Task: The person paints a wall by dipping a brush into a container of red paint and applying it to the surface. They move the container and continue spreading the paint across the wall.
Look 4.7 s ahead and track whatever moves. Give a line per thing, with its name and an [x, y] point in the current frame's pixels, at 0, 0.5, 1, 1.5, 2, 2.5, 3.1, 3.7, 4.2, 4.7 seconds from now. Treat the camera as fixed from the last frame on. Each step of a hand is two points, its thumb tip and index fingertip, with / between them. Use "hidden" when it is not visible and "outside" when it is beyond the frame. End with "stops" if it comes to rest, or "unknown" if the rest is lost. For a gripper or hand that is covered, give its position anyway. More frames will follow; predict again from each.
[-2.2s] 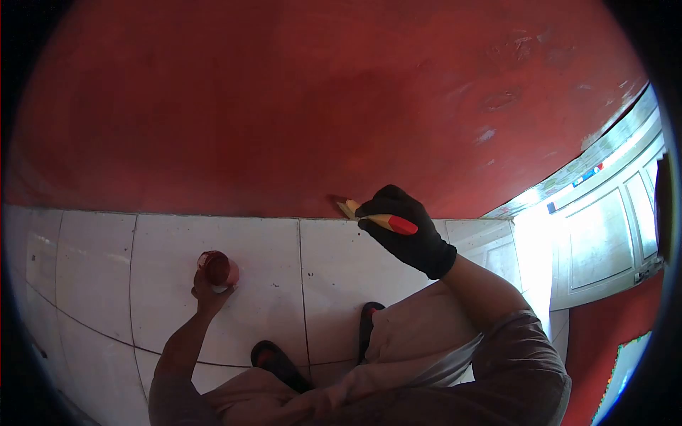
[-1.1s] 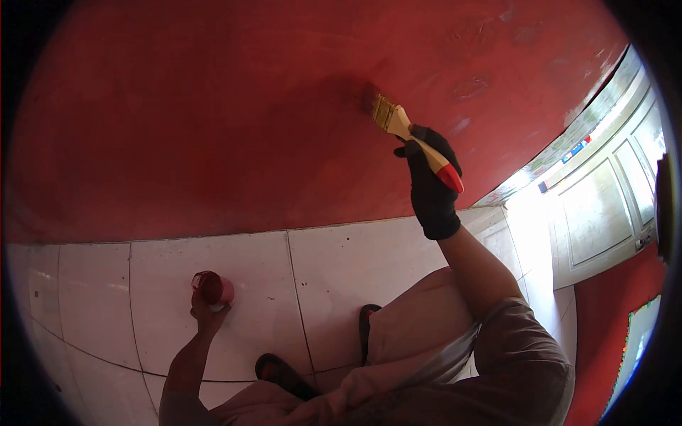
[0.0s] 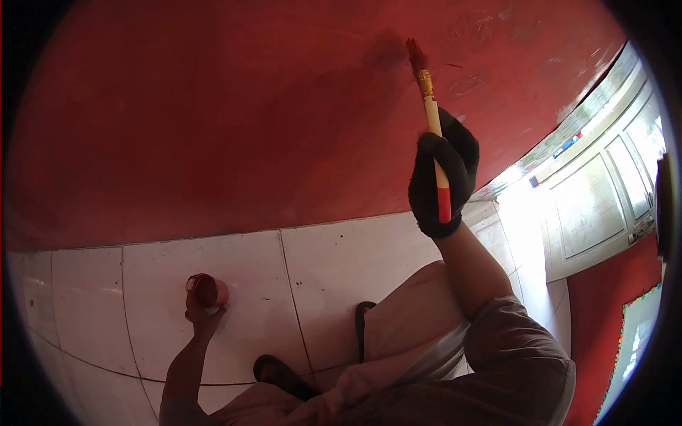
wooden paintbrush with red-tipped handle: [433, 117] [370, 135] [359, 166] [370, 144] [346, 197] [353, 194] [362, 189] [341, 220] [295, 299] [274, 293]
left hand: [225, 309]/[192, 287] [224, 308]/[191, 288] [222, 307]/[195, 288] [222, 306]/[195, 287] [218, 311]/[188, 298] [230, 330]/[232, 331] [238, 320]/[242, 321] [209, 320]/[193, 299] [230, 328]/[198, 308] [226, 321]/[180, 301]
right hand: [415, 140]/[418, 135] [368, 154]/[366, 143] [360, 180]/[357, 171] [378, 166]/[367, 156] [357, 202]/[346, 194] [373, 199]/[360, 190] [382, 199]/[369, 190] [349, 225]/[337, 217] [309, 297]/[285, 297] [283, 284]/[258, 285]

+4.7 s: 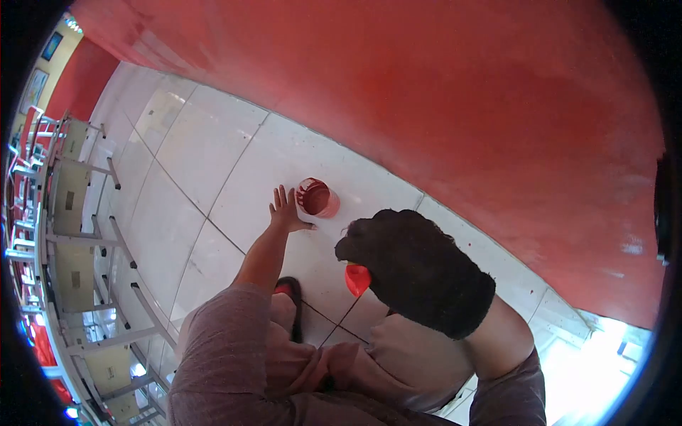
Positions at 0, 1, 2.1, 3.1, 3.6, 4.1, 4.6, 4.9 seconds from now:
wooden paintbrush with red-tipped handle: [357, 274] [312, 237] [311, 201] [314, 190] [314, 190] [312, 190] [319, 187] [327, 187]
left hand: [315, 232]/[290, 188] [320, 230]/[300, 186] [319, 230]/[319, 185] stops
right hand: [374, 272]/[350, 256] [317, 252]/[309, 239] [311, 208]/[314, 196] [309, 192]/[316, 191] [308, 191]/[317, 190] [307, 190]/[317, 191] [314, 187]/[322, 188] [331, 179]/[335, 181]

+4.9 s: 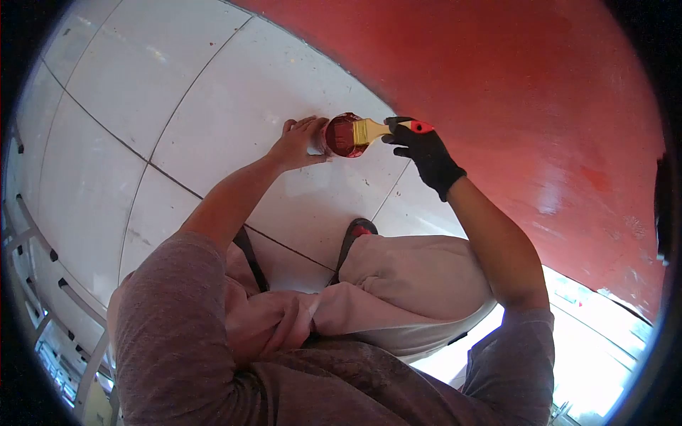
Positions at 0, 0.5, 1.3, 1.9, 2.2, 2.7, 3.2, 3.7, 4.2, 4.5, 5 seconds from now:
wooden paintbrush with red-tipped handle: [379, 130] [398, 138] [391, 139] [390, 135] [411, 114] [437, 110] [398, 111] [394, 108] [389, 115] [396, 110] [389, 116]
small plastic container of red paint: [343, 135] [341, 135] [339, 134] [335, 129] [322, 118] [274, 92] [278, 115] stops
left hand: [327, 160]/[325, 120] [329, 162]/[324, 119] [332, 160]/[327, 119] [330, 153]/[321, 115] [318, 143]/[305, 107] [287, 117]/[253, 89] [272, 150]/[245, 130] stops
right hand: [395, 124]/[386, 124] [418, 137]/[406, 136] [409, 140]/[399, 139] [409, 136]/[397, 134] [431, 122]/[419, 121] [439, 118]/[444, 108] [399, 121]/[401, 113] [390, 115]/[389, 108] [387, 122]/[386, 116] [390, 118]/[389, 112] [386, 121]/[384, 115]

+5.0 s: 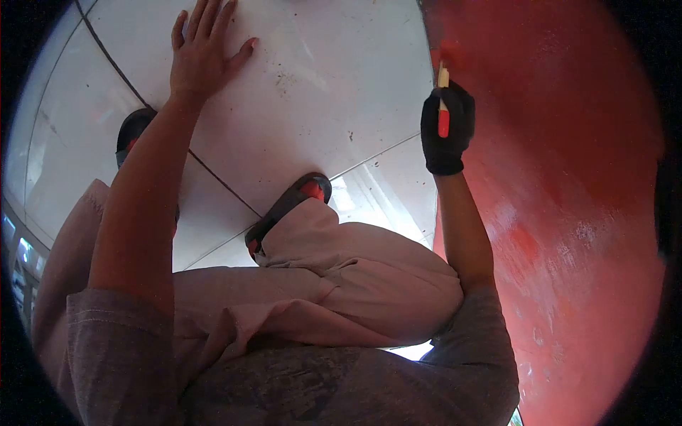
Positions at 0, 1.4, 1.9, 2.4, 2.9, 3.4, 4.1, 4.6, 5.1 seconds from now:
wooden paintbrush with red-tipped handle: [443, 92] [436, 95] [447, 101] [447, 106] [437, 79] [453, 80] [438, 67] [452, 75] [444, 73]
right hand: [433, 93]/[440, 87] [428, 102]/[433, 97] [435, 108]/[439, 104] [436, 105]/[440, 102] [430, 87]/[434, 80] [437, 80]/[441, 73] [427, 74]/[430, 66] [438, 76]/[438, 68] [435, 76]/[435, 68]

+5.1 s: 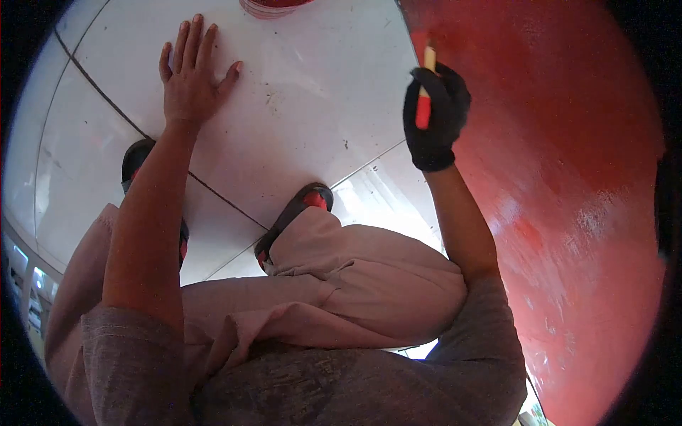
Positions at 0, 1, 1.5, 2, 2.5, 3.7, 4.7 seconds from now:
wooden paintbrush with red-tipped handle: [427, 75] [436, 66] [488, 92] [386, 69] [429, 74] [415, 56] [448, 79]
right hand: [419, 79]/[418, 71] [424, 71]/[427, 61] [453, 91]/[456, 83] [387, 62]/[385, 45] [409, 69]/[409, 53] [408, 60]/[404, 46] [439, 63]/[439, 58]

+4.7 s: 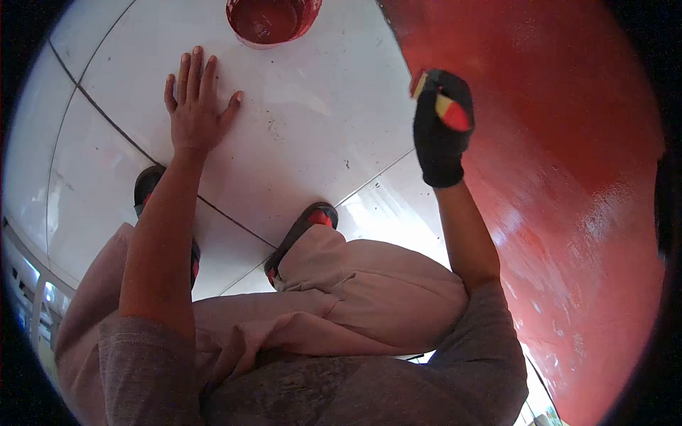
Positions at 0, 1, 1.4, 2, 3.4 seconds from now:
wooden paintbrush with red-tipped handle: [437, 99] [415, 64] [423, 65] [412, 65] [414, 78]
right hand: [427, 83]/[427, 79] [407, 68]/[415, 63] [410, 65]/[417, 59] [406, 69]/[409, 62] [408, 79]/[410, 74]

